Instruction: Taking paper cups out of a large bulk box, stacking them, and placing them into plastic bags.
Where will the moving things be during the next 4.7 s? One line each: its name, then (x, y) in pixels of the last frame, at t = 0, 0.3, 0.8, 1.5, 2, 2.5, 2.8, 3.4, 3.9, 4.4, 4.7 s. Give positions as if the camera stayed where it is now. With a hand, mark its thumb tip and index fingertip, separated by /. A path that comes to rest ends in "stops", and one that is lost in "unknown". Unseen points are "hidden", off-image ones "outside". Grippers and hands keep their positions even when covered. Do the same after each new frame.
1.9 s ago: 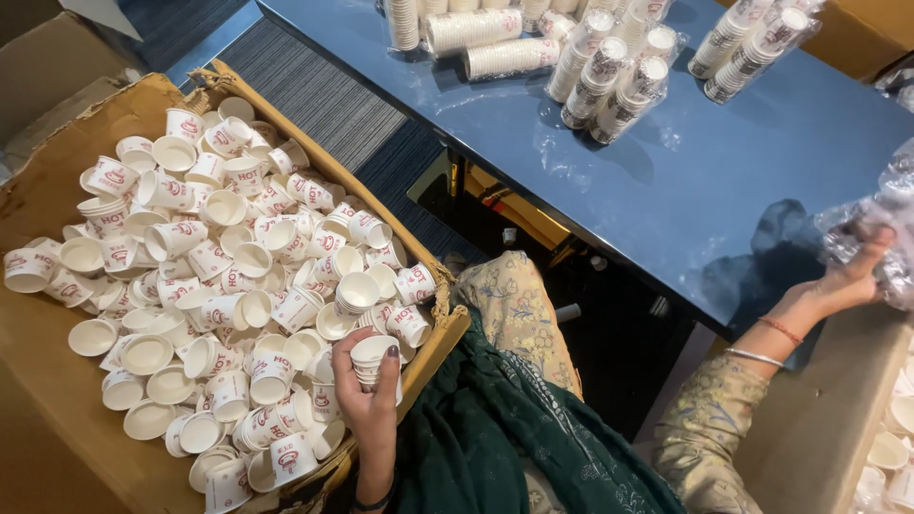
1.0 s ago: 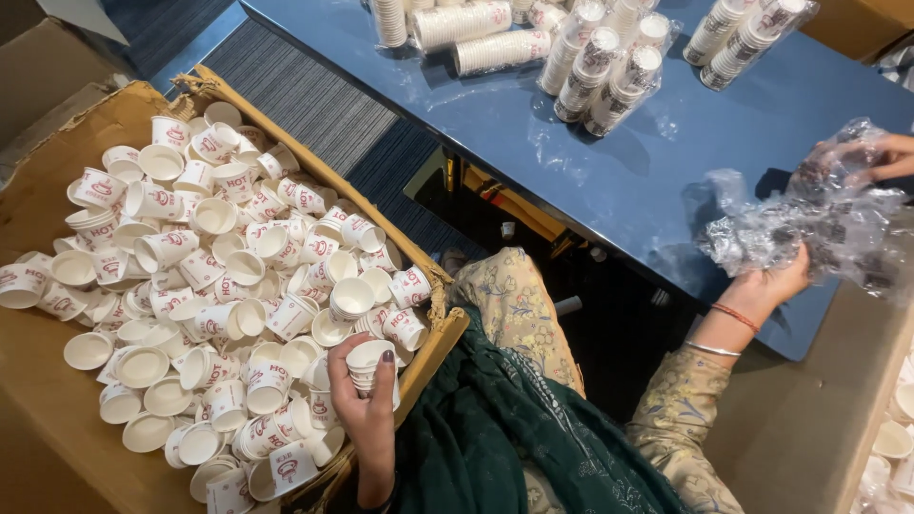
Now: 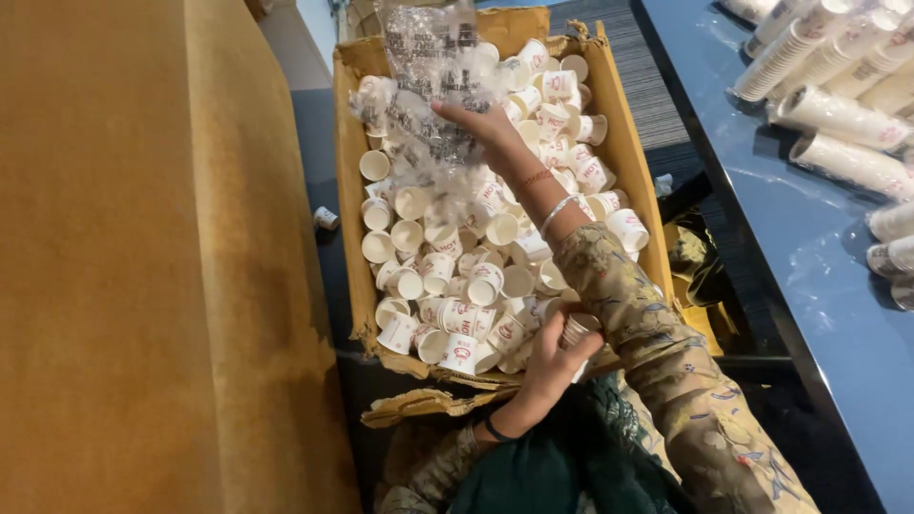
bundle of clear plastic bags: (428, 100) (402, 137) (422, 152) stops
main stack of paper cups: (577, 333) (584, 329) (586, 326) (586, 331) (603, 346) (606, 345) (608, 350) (612, 356) (610, 352) (608, 349) (576, 326)
short stack of paper cups: (586, 278) (586, 278) (586, 278) (669, 318) (681, 358) (659, 355) (645, 355) (654, 355) (652, 353) (647, 350) hidden
left hand: (595, 337)/(591, 317) (598, 337)/(594, 319) (609, 342)/(591, 308) (603, 346)/(590, 302) (610, 364)/(616, 321) (613, 366)/(618, 320) (617, 370)/(626, 322) (621, 378)/(631, 326) (622, 374)/(625, 315) (623, 371)/(621, 318) (604, 347)/(582, 301)
right hand: (439, 109)/(455, 110) (452, 98)/(476, 55) (580, 215)/(569, 187) (685, 302)/(689, 292) (697, 349)/(705, 336) (679, 343)/(681, 333) (662, 342)/(656, 332) (676, 341)/(666, 330) (680, 335)/(670, 323) (674, 332)/(679, 322) (634, 286)/(633, 270)

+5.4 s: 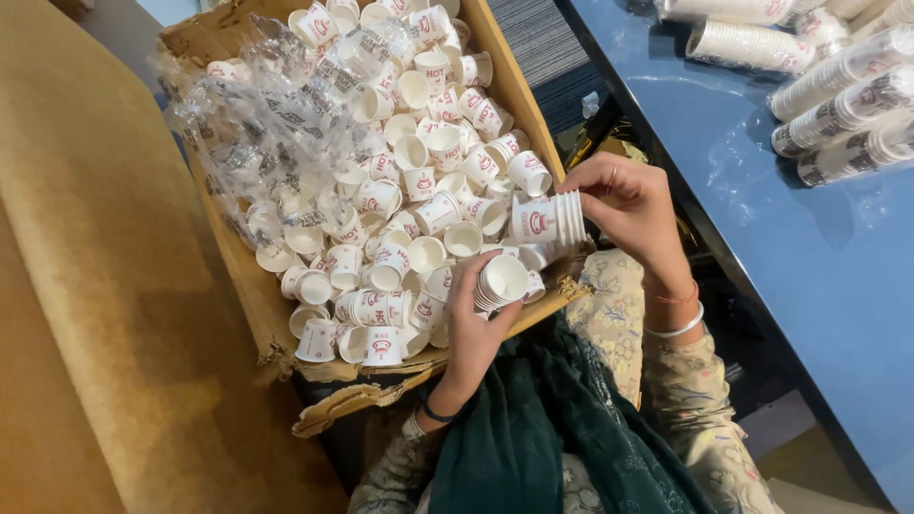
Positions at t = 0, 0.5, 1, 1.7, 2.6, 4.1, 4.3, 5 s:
main stack of paper cups: (498, 283) (501, 285) (504, 288) (510, 283) (480, 273) (475, 275) (493, 278) (458, 280)
short stack of paper cups: (548, 218) (547, 263) (550, 264) (563, 257) hidden hidden hidden hidden
single white paper cup: hidden hidden hidden hidden hidden (524, 259) (543, 237) (458, 274)
left hand: (519, 295)/(496, 255) (521, 294)/(500, 255) (528, 299)/(506, 257) (524, 300)/(503, 257) (509, 287)/(477, 254) (500, 286)/(470, 256) (509, 290)/(482, 255) (491, 287)/(456, 259)
right hand: (572, 194)/(568, 185) (560, 249)/(546, 230) (565, 242)/(553, 234) (570, 238)/(561, 229) (519, 223)/(535, 194) (533, 287)/(520, 236) (547, 265)/(553, 211) (515, 236)/(510, 222)

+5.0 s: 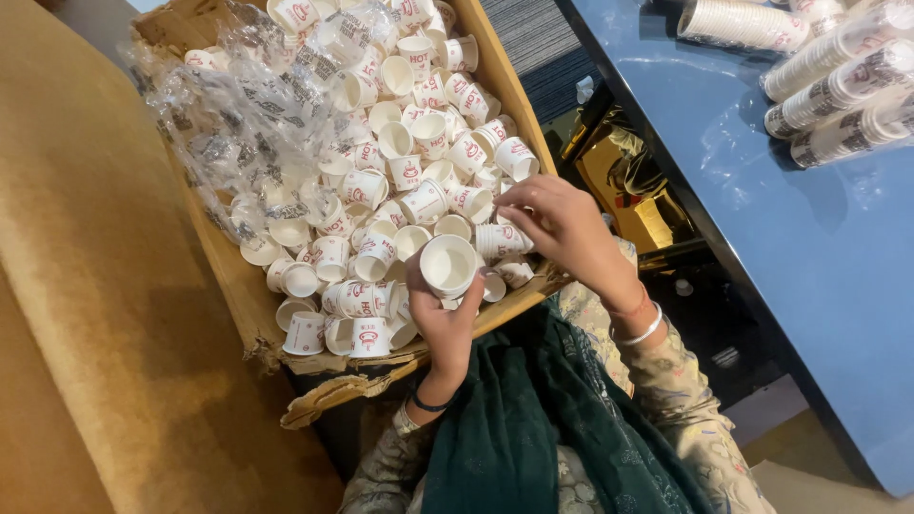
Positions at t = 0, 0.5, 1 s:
main stack of paper cups: (448, 270) (449, 268) (470, 272)
single white paper cup: (448, 264) (449, 264) (470, 267)
short stack of paper cups: (501, 240) (515, 226) (528, 212)
right hand: (503, 223)/(497, 209) (491, 235)/(492, 232) (544, 209)/(541, 195)

